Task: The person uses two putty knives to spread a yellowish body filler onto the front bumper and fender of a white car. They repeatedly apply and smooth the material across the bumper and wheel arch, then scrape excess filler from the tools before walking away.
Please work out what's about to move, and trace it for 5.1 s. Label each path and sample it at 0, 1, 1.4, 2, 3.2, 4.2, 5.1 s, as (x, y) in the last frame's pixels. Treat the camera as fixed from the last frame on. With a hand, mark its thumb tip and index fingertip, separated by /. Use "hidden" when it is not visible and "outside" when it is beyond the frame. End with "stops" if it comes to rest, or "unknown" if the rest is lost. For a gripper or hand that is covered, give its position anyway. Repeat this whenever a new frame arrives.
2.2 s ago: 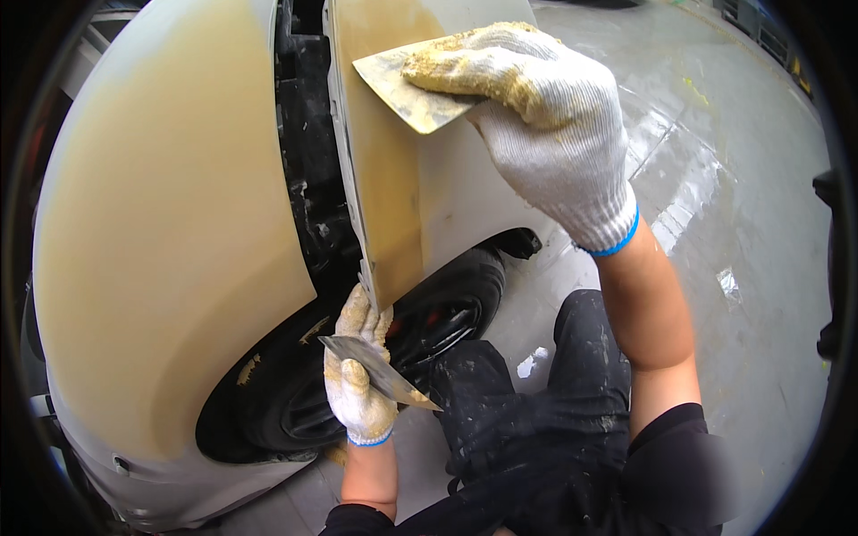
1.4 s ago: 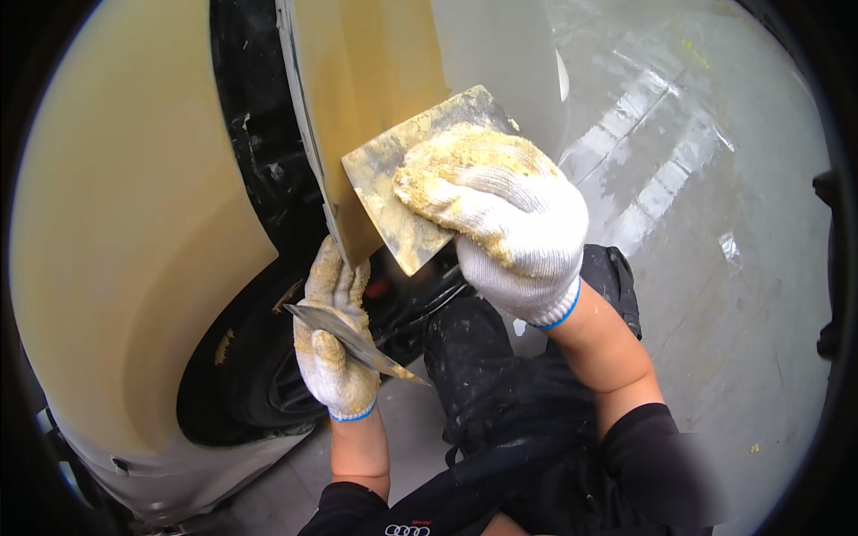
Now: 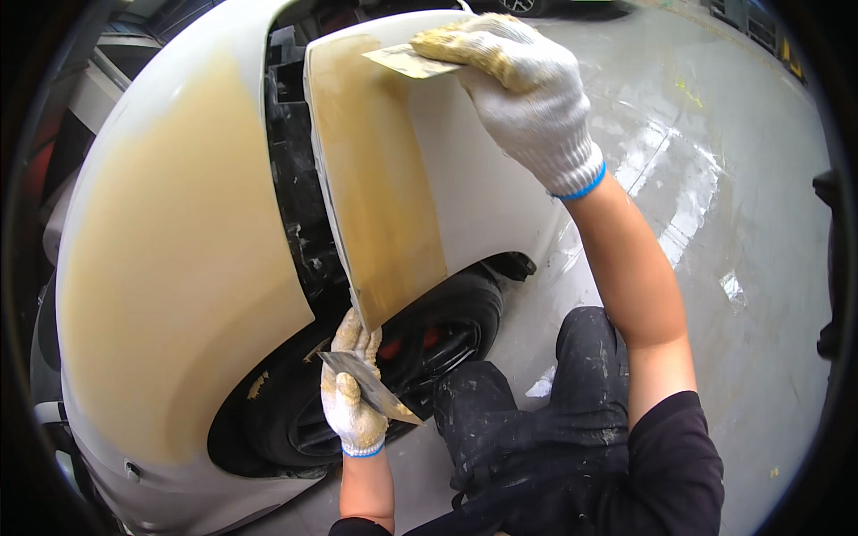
squarish filler-coated putty knife: (418, 59) (417, 144) (432, 205) (444, 275) (448, 41) (445, 140) (459, 251)
left hand: (347, 378)/(349, 314) (345, 383)/(352, 316) (343, 382)/(349, 318) (335, 379)/(362, 382) (344, 378)/(344, 317) (342, 383)/(348, 332) (331, 383)/(359, 391)
right hand: (472, 63)/(440, 47) (459, 150)/(423, 137) (471, 220)/(439, 211) (463, 301)/(437, 288) (498, 45)/(456, 28) (487, 146)/(453, 136) (480, 271)/(459, 258)

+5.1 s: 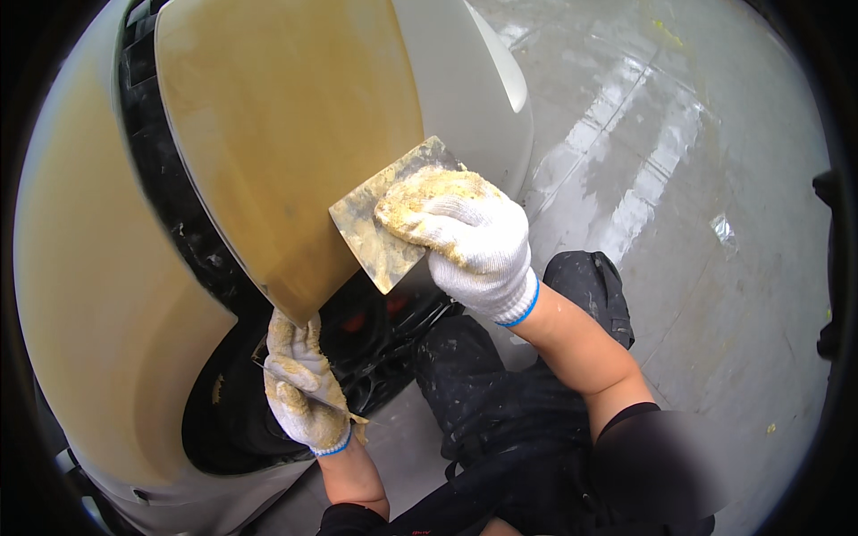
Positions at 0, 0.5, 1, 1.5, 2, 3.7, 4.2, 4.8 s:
squarish filler-coated putty knife: (399, 210) (414, 246) (455, 278) (498, 33) (422, 89) outside (236, 57) (260, 159)
wide gray steel putty knife: (308, 391) (312, 395) (336, 373) (370, 371) (377, 367) (276, 415) (292, 406) (293, 411)
left hand: (276, 387)/(312, 386) (274, 381)/(312, 386) (300, 377)/(296, 349) (342, 379)/(334, 340) (363, 376)/(336, 343) (253, 436)/(233, 401) (278, 424)/(249, 391) (279, 430)/(255, 390)
right hand: (430, 231)/(398, 220) (425, 277)/(401, 263) (459, 295)/(445, 273) (509, 47)/(482, 18) (465, 83)/(413, 76) outside outside (319, 146)/(246, 147)

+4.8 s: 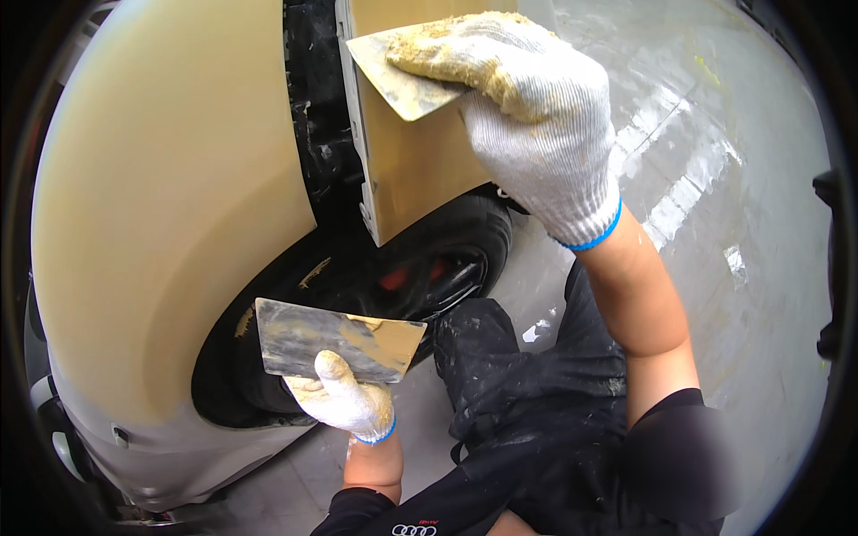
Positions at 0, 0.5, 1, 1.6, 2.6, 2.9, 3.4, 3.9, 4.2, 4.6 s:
squarish filler-coated putty knife: (418, 64) (426, 180) (425, 231) (580, 155) hidden hidden (415, 50) (426, 197) (432, 233) (602, 90)
wide gray steel putty knife: (337, 343) (332, 347) (328, 359) (370, 336) (376, 308) (399, 308) (381, 314) (364, 322) (352, 324) (353, 319)
left hand: (321, 359)/(294, 320) (314, 363)/(295, 328) (309, 373)/(293, 340) (356, 347)/(325, 315) (363, 319)/(328, 270) (385, 314)/(361, 241) (374, 314)/(366, 234) (353, 317)/(357, 256) (347, 322)/(362, 257) (334, 309)/(359, 318)
right hand: (468, 73)/(417, 48) (458, 216)/(415, 189) (426, 277)/(394, 250) (580, 179)/(571, 148) outside outside (471, 62)/(422, 36) (448, 237)/(415, 209) (432, 280)/(405, 256) (586, 102)/(586, 79)

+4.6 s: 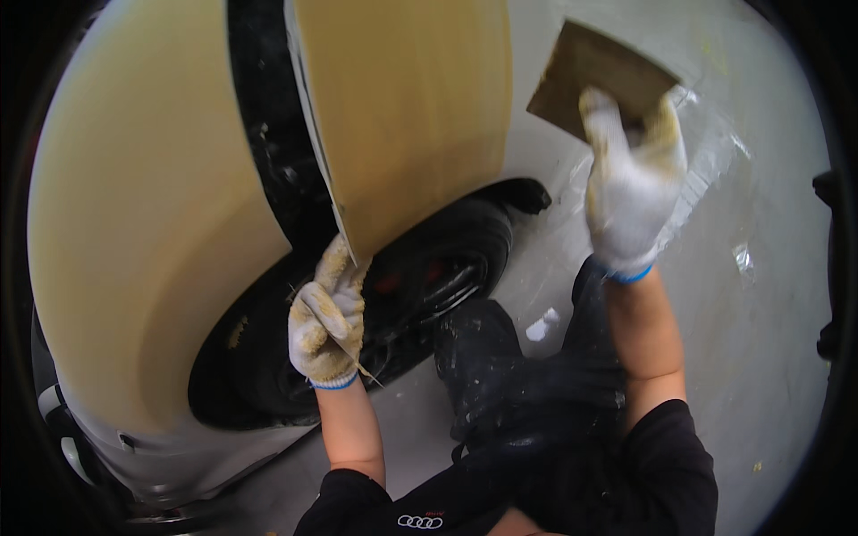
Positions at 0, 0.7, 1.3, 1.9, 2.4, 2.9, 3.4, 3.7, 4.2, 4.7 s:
squarish filler-coated putty knife: (601, 87) outside (434, 193) (537, 207) (497, 100) outside (451, 128) (459, 198) (522, 199) (508, 148)
left hand: (315, 329)/(343, 335) (326, 332)/(351, 317) (317, 326)/(348, 334) (317, 329)/(341, 337) (324, 329)/(345, 315) (327, 334)/(345, 309) (327, 338)/(345, 325) (324, 334)/(344, 334) (325, 337)/(342, 334) (329, 326)/(342, 324)
right hand: (582, 101)/(582, 73) outside (460, 225)/(426, 205) (547, 218)/(558, 194) outside outside (498, 150)/(458, 127) (480, 230)/(455, 207) (538, 196)/(528, 177) outside

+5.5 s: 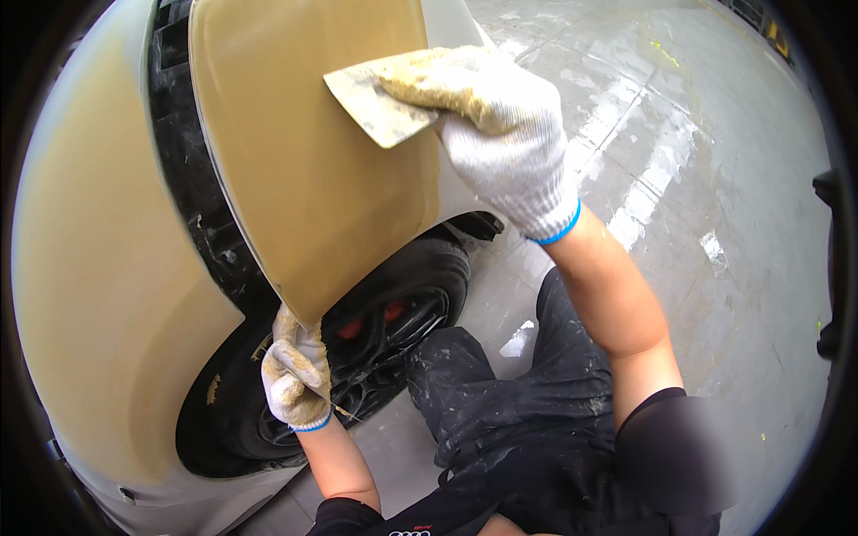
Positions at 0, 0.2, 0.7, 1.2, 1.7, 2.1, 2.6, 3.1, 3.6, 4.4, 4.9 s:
squarish filler-coated putty knife: (391, 94) (399, 146) (412, 233) (430, 265) outside (440, 15) (414, 51) (422, 170) (427, 241) (513, 291) (530, 53)
wide gray steel putty knife: (314, 389) (313, 388) (308, 389) (310, 391) (310, 378) (311, 382) (311, 387) (311, 391) (303, 393) (396, 354) (425, 346)
left hand: (296, 388)/(311, 377) (295, 388)/(312, 377) (291, 385)/(310, 387) (287, 386)/(305, 386) (294, 376)/(308, 379) (296, 381)/(309, 382) (294, 385)/(306, 387) (287, 385)/(306, 390) (276, 372)/(293, 384) (356, 366)/(322, 339) (404, 349)/(385, 315)
right hand: (450, 99)/(399, 79) (450, 155)/(407, 140) (440, 252)/(413, 239) (446, 281)/(425, 272) (477, 13)/outside outside (459, 56)/(422, 39) (469, 177)/(431, 161) (451, 258)/(426, 241) (499, 312)/(488, 287) (535, 71)/(526, 48)

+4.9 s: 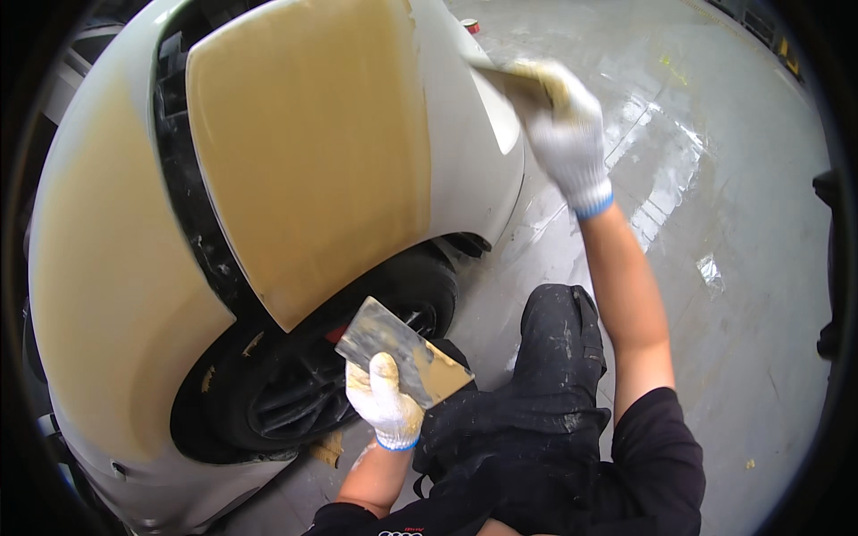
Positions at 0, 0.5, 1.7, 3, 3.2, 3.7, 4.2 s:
squarish filler-coated putty knife: (509, 80) (436, 149) (401, 51) (432, 386) (415, 303) (361, 378) (299, 221)
wide gray steel putty knife: (399, 354) (410, 360) (383, 355) (333, 394) (325, 414) (358, 433) (321, 431)
left hand: (378, 355)/(366, 323) (382, 359)/(384, 332) (376, 365)/(344, 336) (324, 409)/(304, 385) (309, 424)/(290, 398) (334, 440)/(308, 397) (297, 436)/(295, 406)
right hand: (515, 98)/(506, 76) (458, 141)/(427, 134) (433, 34)/(392, 31) (440, 387)/(431, 369) (413, 304)/(408, 267) (382, 381)/(378, 366) (361, 225)/(342, 196)

